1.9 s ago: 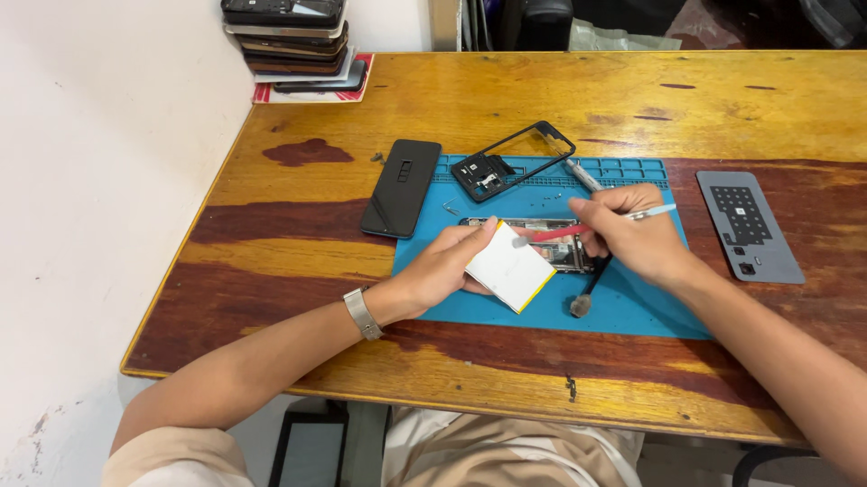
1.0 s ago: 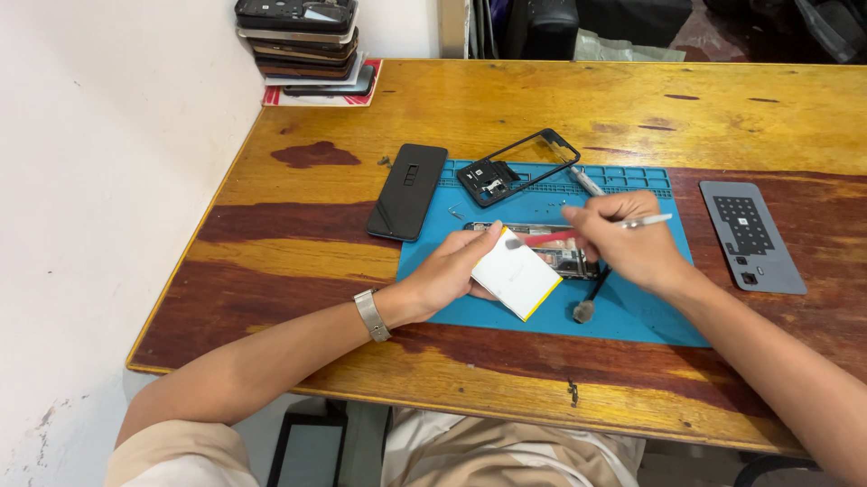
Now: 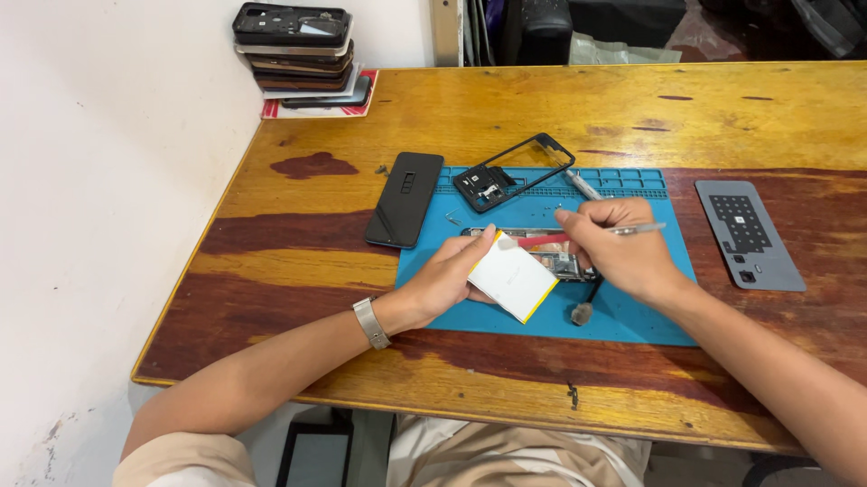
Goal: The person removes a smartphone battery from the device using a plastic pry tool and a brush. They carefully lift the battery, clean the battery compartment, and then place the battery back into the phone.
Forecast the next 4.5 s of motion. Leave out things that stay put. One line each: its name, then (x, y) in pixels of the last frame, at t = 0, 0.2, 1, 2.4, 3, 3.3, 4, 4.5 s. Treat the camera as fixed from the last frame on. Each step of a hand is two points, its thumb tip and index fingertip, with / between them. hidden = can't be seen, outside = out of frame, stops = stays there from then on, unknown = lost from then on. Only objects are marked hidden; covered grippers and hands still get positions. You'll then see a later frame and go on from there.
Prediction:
red and silver pry tool: (581, 235) (583, 232) (579, 242) (577, 240) (572, 248) (572, 251) (619, 232) (603, 224)
left hand: (489, 228)/(518, 253) (490, 229)/(517, 257) (488, 228)/(519, 256) (489, 227)/(519, 255) (488, 226)/(522, 250) (489, 225)/(518, 254) (505, 243)/(532, 247) (503, 243)/(507, 262)
right hand: (561, 214)/(579, 253) (561, 211)/(576, 248) (560, 220)/(577, 259) (559, 217)/(571, 257) (551, 230)/(568, 267) (552, 227)/(569, 268) (612, 203)/(603, 240) (586, 221)/(576, 201)

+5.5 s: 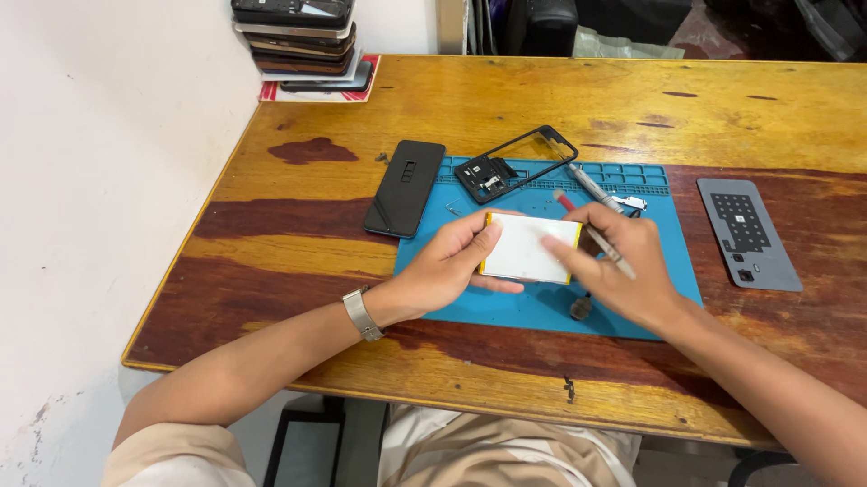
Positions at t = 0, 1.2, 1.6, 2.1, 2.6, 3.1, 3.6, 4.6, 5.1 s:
white phone battery with yellow edges: (530, 248) (506, 249) (499, 248) (506, 248) (505, 244) (513, 246) (508, 230) (506, 249) (511, 253)
red and silver pry tool: (595, 234) (663, 189) (654, 199) (615, 227) (636, 237) (616, 221) (608, 225) (620, 197) (595, 215)
small black cleaning brush: (591, 291) (591, 291) (591, 291) (579, 275) (572, 275) (541, 228) (532, 235) (565, 216) (569, 229)
left hand: (494, 224)/(528, 227) (476, 198)/(507, 232) (467, 202)/(501, 232) (479, 209)/(504, 230) (470, 206)/(510, 223) (485, 217)/(513, 240) (472, 210)/(503, 226) (504, 251)/(498, 228) (519, 283)/(516, 225)
right hand: (549, 239)/(561, 233) (632, 224)/(637, 202) (631, 265)/(640, 216) (607, 275)/(593, 257) (618, 267)/(608, 262) (586, 237)/(584, 229) (580, 249)/(576, 240) (592, 227)/(605, 204) (596, 282)/(589, 207)

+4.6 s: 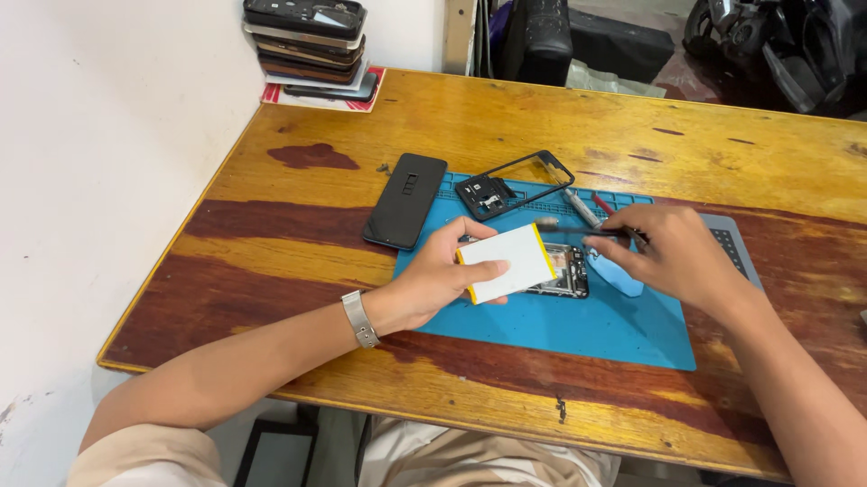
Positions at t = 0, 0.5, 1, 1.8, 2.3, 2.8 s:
white phone battery with yellow edges: (507, 262) (512, 267) (508, 291) (509, 289) (508, 289) (501, 290)
red and silver pry tool: (619, 219) (593, 235) (592, 210) (568, 232) stops
small black cleaning brush: (593, 231) (595, 243) (621, 223) (574, 290) (558, 274) (533, 281)
left hand: (505, 264)/(499, 241) (518, 296)/(518, 239) (507, 321)/(517, 258) (499, 324)/(497, 263) (496, 324)/(495, 262) (474, 319)/(496, 241)
right hand: (590, 246)/(603, 225) (590, 300)/(586, 228) (628, 236)/(647, 234) (565, 296)/(588, 296) (556, 288)/(568, 284) (539, 289)/(549, 288)

